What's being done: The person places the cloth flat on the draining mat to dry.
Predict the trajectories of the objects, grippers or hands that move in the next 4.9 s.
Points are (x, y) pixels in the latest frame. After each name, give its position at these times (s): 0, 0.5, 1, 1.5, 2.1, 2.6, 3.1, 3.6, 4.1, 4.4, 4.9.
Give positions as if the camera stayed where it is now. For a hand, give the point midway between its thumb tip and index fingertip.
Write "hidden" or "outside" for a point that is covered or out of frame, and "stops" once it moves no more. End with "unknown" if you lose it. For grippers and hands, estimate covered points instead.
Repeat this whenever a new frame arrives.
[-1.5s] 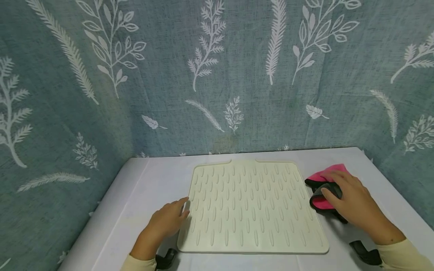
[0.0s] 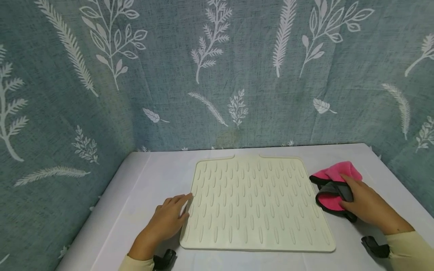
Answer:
pink and gray microfiber cloth: (336, 188) (337, 189) (336, 186) (337, 189) (338, 190) (337, 187) (333, 180) (325, 180) (318, 182) (315, 184) (303, 187)
right hand: (333, 188) (336, 187) (336, 183) (332, 191) (334, 193) (334, 189) (333, 183) (325, 185) (319, 189) (316, 189) (306, 191)

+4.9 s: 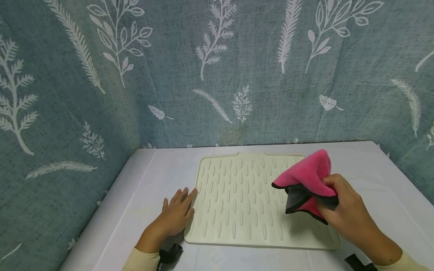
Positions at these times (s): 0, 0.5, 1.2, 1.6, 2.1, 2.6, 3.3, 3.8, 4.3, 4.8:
pink and gray microfiber cloth: (308, 183) (289, 179) (270, 177) (269, 178) (271, 183) (271, 186) stops
right hand: (310, 188) (293, 186) (272, 182) (270, 182) (271, 185) (268, 190) (267, 188) unknown

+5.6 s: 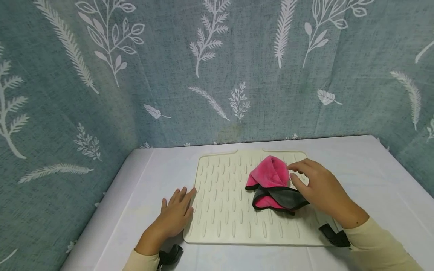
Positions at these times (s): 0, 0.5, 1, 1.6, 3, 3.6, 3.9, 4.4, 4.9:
pink and gray microfiber cloth: (272, 184) (272, 184) (274, 185) (273, 186) (271, 190) (263, 195) (263, 196) (261, 193) (259, 192)
right hand: (283, 173) (290, 176) (282, 190) (282, 195) (279, 192) (274, 199) (274, 200) (270, 201) (265, 201)

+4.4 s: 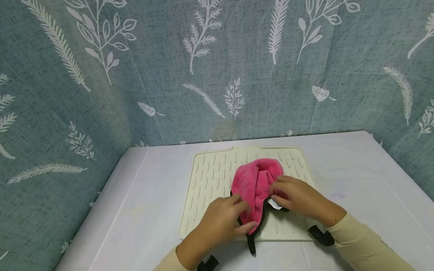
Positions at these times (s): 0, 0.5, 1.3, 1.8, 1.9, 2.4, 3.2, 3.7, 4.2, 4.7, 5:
pink and gray microfiber cloth: (256, 190) (254, 189) (254, 184) (254, 183) (254, 183) (255, 181) (255, 182) (254, 186) (252, 192) (255, 197) (255, 198)
left hand: (245, 219) (244, 228) (228, 210) (223, 205) (221, 203) (211, 196) (207, 205) (208, 217) (206, 222) (204, 226) (205, 227)
right hand: (265, 198) (260, 198) (258, 200) (263, 194) (266, 192) (275, 180) (284, 170) (288, 175) (290, 202) (293, 221) (293, 226)

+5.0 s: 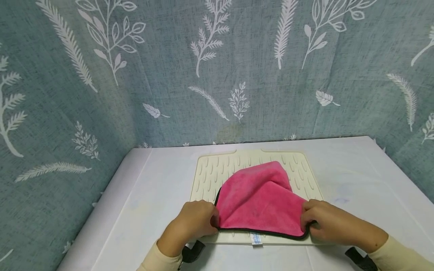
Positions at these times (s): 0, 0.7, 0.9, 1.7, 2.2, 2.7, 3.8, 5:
left hand: (210, 230) (213, 228) (213, 228) (223, 177) (232, 167) (235, 171) (236, 164) (244, 175)
right hand: (298, 229) (292, 225) (284, 210) (275, 218) stops

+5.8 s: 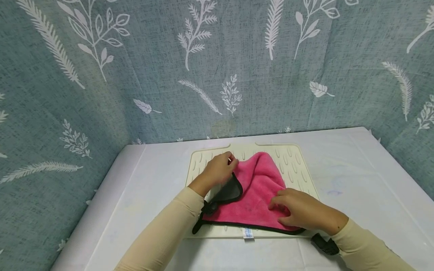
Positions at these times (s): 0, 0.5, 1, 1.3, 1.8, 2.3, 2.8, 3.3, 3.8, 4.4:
left hand: (231, 163) (230, 157) (218, 146) (213, 148) (211, 157) (209, 156) (212, 176) (222, 196) (222, 202) (222, 205)
right hand: (267, 214) (267, 214) (267, 213) (268, 214) (267, 213) (267, 214) (266, 214) (266, 215) (269, 175) (251, 168)

